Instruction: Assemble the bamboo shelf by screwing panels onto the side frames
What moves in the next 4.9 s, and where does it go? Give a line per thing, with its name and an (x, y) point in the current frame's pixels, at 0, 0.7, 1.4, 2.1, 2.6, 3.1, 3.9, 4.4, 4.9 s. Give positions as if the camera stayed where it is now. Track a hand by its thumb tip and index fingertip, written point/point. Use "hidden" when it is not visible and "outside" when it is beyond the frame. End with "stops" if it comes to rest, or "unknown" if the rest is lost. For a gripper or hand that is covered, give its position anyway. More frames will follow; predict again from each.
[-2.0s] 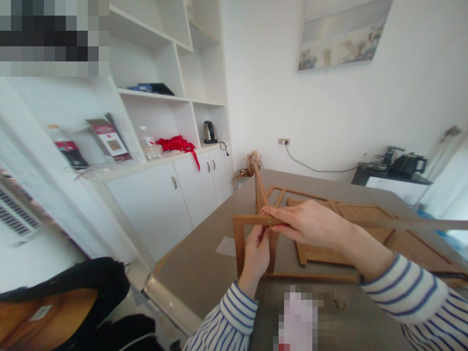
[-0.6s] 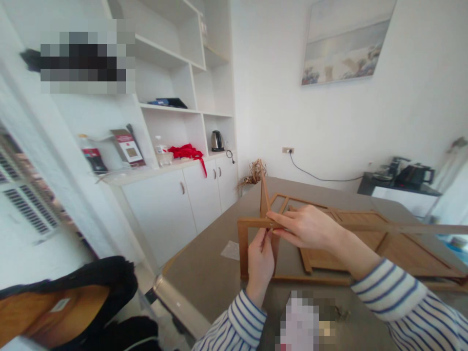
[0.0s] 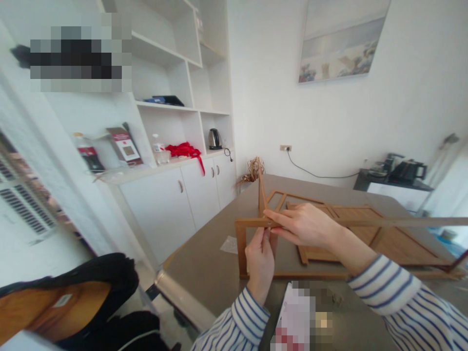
bamboo shelf panel: (263, 202) (263, 202) (252, 210) (261, 231) (263, 232) (262, 226) (264, 197) (268, 198) (261, 210)
long bamboo side frame: (350, 245) (351, 244) (349, 246) (346, 245) (341, 245) (344, 249) (343, 248) (362, 259) (354, 257)
left hand: (266, 232)/(272, 228) (268, 239)/(267, 226) (274, 241)/(274, 230) (279, 241)/(276, 237) (274, 245)/(276, 256) (274, 248)/(277, 257) (273, 251)/(274, 262) (280, 250)/(281, 259) (281, 251)/(279, 260)
right hand: (275, 232)/(266, 213) (274, 231)/(268, 215) (273, 230)/(265, 218) (297, 236)/(292, 229) (292, 264)/(296, 256) (289, 259)/(287, 257) (288, 216)/(288, 217) (288, 209)/(288, 209) (273, 211)/(273, 203)

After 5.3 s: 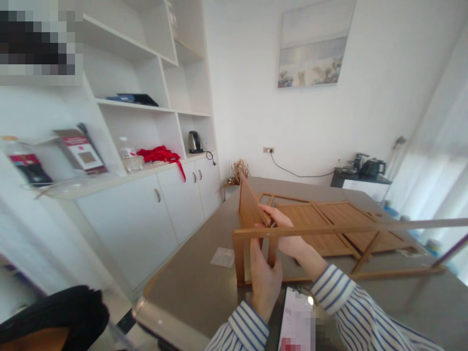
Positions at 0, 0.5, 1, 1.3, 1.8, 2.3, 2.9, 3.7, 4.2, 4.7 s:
bamboo shelf panel: (251, 214) (247, 215) (250, 217) (250, 218) (251, 216) (254, 221) stops
long bamboo side frame: (347, 253) (346, 258) (343, 252) (343, 253) (340, 252) stops
left hand: (271, 255)/(259, 234) (270, 258)/(265, 237) (268, 255)/(254, 237) (268, 257)/(255, 237) (266, 258)/(255, 240) (267, 260)/(257, 241) (265, 259)/(253, 240) (264, 259)/(253, 240) (255, 272)/(254, 251) (255, 189)/(255, 198)
right hand: (261, 226)/(259, 209) (258, 229)/(255, 213) (263, 233)/(256, 213) (267, 235)/(259, 212) (274, 217)/(272, 220) (255, 212)/(250, 208) (251, 209)/(251, 211) (252, 211)/(250, 212) (252, 211)/(251, 214) (250, 210)/(251, 204)

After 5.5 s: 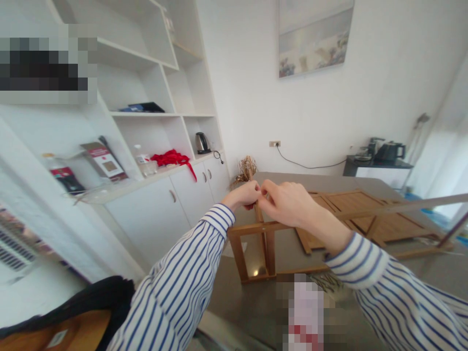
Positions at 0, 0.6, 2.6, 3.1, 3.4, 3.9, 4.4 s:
left hand: (261, 199)/(261, 199) (260, 198)/(263, 200) (264, 209)/(268, 211) unknown
right hand: (262, 198)/(266, 196) (279, 218)/(293, 222) (281, 216)/(293, 219) (310, 210)/(309, 205) (338, 230)/(337, 229) (325, 276)/(326, 281) (328, 275)/(326, 278)

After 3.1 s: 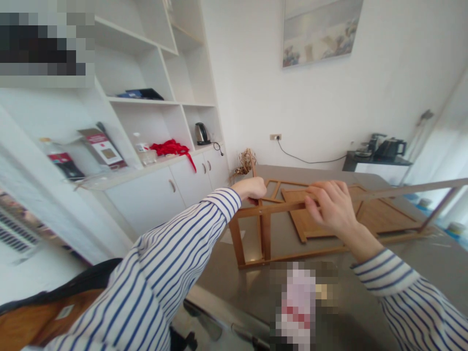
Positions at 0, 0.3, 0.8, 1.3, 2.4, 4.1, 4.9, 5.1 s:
right hand: (307, 198)/(306, 193) (333, 217)/(332, 217) (318, 262)/(319, 267) (321, 262)/(319, 264) (267, 226)/(261, 223) (263, 217)/(261, 216) (264, 214)/(268, 216) (265, 213)/(269, 216)

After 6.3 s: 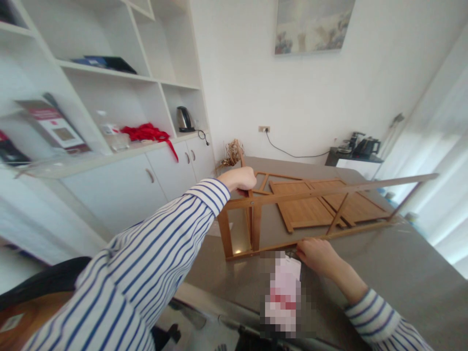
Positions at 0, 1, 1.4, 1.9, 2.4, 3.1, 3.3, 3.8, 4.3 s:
metal hex key: hidden (284, 228) (253, 209) stops
right hand: (301, 251)/(302, 255) (288, 234)/(283, 230) (264, 227)/(255, 223) (261, 226)/(253, 221) (259, 228)/(253, 223) (255, 224)/(252, 222) (251, 221)/(251, 217) (252, 222)/(251, 213) (254, 222)/(259, 225)

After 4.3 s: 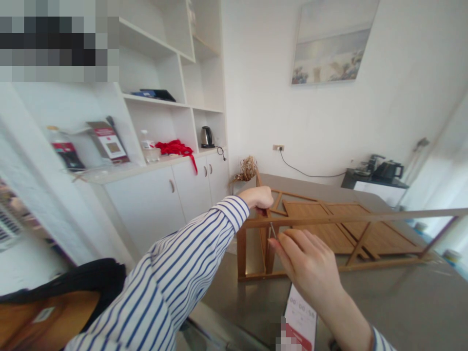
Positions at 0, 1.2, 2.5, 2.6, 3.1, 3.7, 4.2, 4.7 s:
right hand: (275, 243)/(279, 246) (271, 243)/(267, 241) (279, 244)/(277, 234) (276, 245)/(272, 242) (274, 250)/(272, 242) (272, 248)/(268, 241) (271, 255)/(264, 244) (269, 257)/(263, 243)

